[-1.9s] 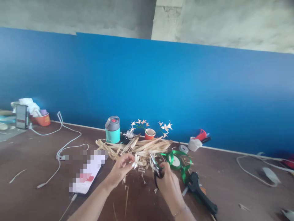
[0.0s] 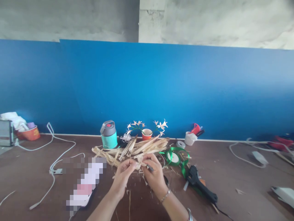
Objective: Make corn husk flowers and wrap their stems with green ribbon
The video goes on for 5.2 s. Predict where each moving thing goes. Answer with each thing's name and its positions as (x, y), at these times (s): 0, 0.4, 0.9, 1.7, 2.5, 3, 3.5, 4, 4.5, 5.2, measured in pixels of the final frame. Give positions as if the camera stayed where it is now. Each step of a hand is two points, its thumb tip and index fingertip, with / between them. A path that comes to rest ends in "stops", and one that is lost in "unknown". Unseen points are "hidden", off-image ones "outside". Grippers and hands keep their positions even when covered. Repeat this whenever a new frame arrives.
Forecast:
black-handled scissors: (158, 176) (158, 176) (158, 176) (158, 176) (157, 176) (156, 177) (157, 171) (149, 159) (149, 157) (140, 169)
small corn husk flower: (139, 163) (138, 163) (138, 162) (139, 161) (136, 162) (132, 160) (133, 159) (137, 167) (137, 162) (127, 158)
left hand: (136, 162)/(135, 170) (136, 162)/(135, 168) (136, 161)/(136, 162) (135, 162)/(136, 162) (137, 163)/(135, 163) (135, 162)/(132, 164) (135, 161)/(135, 165) (135, 169)/(136, 174) (139, 167)/(137, 161) (124, 159)/(125, 161)
right hand: (143, 164)/(140, 167) (141, 164)/(140, 168) (141, 166)/(139, 170) (141, 164)/(139, 168) (149, 168)/(144, 159) (162, 181)/(156, 174) (163, 176)/(158, 175) (146, 164)/(146, 156) (142, 160)/(147, 154) (135, 175)/(137, 170)

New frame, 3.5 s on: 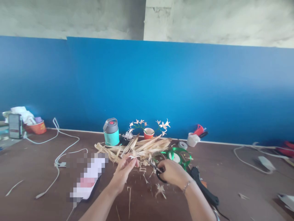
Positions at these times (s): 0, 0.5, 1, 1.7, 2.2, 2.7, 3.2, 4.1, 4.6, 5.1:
black-handled scissors: (158, 171) (150, 158) (150, 156) (141, 167) (140, 169) (141, 168) (141, 168) (142, 168) (142, 168) (147, 167)
small corn husk flower: (134, 157) (139, 165) (139, 160) (129, 155) stops
left hand: (136, 159)/(136, 162) (137, 167)/(137, 171) (140, 165)/(138, 159) (126, 156)/(127, 159) stops
right hand: (164, 175)/(159, 175) (147, 163)/(147, 155) (143, 158)/(149, 153) (136, 173)/(138, 168) (134, 173)/(136, 172) (135, 175)/(137, 173) (134, 174)/(138, 173) (134, 174)/(139, 174) (135, 175)/(139, 174) (139, 174)/(144, 174)

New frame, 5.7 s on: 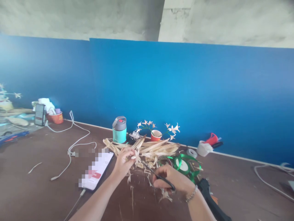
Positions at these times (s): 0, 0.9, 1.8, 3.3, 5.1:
black-handled scissors: (158, 176) (159, 177) (159, 176) (162, 165) (152, 183)
small corn husk flower: (136, 156) (137, 158) (137, 157) (138, 157) (142, 161)
left hand: (134, 157)/(135, 159) (135, 159)/(136, 161) (135, 158)/(136, 160) (135, 159)/(136, 161) (142, 161)/(142, 165)
right hand: (154, 185)/(155, 184) (153, 185)/(155, 185) (153, 185)/(156, 186) (154, 168)/(155, 167) (152, 191)/(153, 175)

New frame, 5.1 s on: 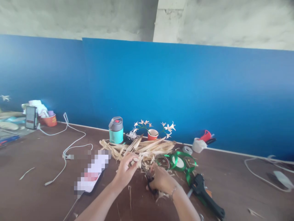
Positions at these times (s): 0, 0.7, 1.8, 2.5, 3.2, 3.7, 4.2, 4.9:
small corn husk flower: (139, 160) (143, 166) (141, 164) (140, 164) (141, 165) (142, 166) (143, 168) (143, 161)
left hand: (139, 160)/(139, 164) (139, 167)/(143, 168) (140, 163)/(139, 166) (139, 163)/(138, 167) (142, 165)/(140, 167) (144, 166)/(141, 169) (145, 168)/(141, 171) (140, 164)/(140, 165)
right hand: (150, 190)/(151, 174) (147, 164)/(149, 167) (145, 165)/(148, 167) (144, 166)/(146, 169) (145, 165)/(146, 166) (147, 166)/(147, 169) (146, 167)/(147, 170) (149, 160)/(147, 164)

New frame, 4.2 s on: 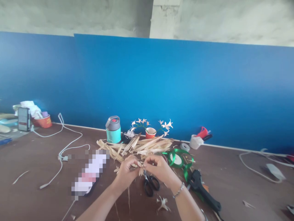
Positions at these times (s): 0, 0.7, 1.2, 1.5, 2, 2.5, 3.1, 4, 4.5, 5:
small corn husk flower: (141, 167) (141, 160) (141, 157) (147, 160) (158, 173) (157, 172) (156, 172) hidden hidden hidden
small corn husk flower: (163, 204) (163, 204) (163, 204) (163, 204) (164, 208) (159, 210) (145, 178) (139, 167) (138, 162) (139, 163)
left hand: (143, 167)/(139, 170) (138, 163)/(138, 164) (138, 162)/(139, 163) (141, 164)/(141, 167) (159, 204)/(165, 206) (148, 177)/(150, 176) (145, 172)/(148, 169) (141, 167)/(141, 165) (138, 164)/(137, 164) (142, 166)/(139, 165)
right hand: (144, 165)/(145, 169) (147, 158)/(145, 163) (144, 163)/(144, 166) (151, 162)/(152, 166) (167, 173)/(163, 176) (167, 171)/(161, 171) (165, 174)/(160, 174) (145, 166)/(144, 169) (145, 162)/(142, 166) (142, 171)/(139, 169)

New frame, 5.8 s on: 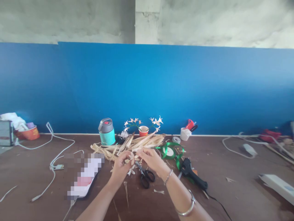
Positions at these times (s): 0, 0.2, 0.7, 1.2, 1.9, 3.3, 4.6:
small corn husk flower: (133, 158) (133, 158) (131, 157) (127, 154) (121, 150) (129, 152) (133, 158)
right hand: (137, 153)/(139, 160) (136, 158)/(138, 161) (137, 157)/(137, 161) (145, 148)/(143, 148) (154, 143)/(152, 142) (168, 165)/(165, 163) (138, 165)/(134, 164)

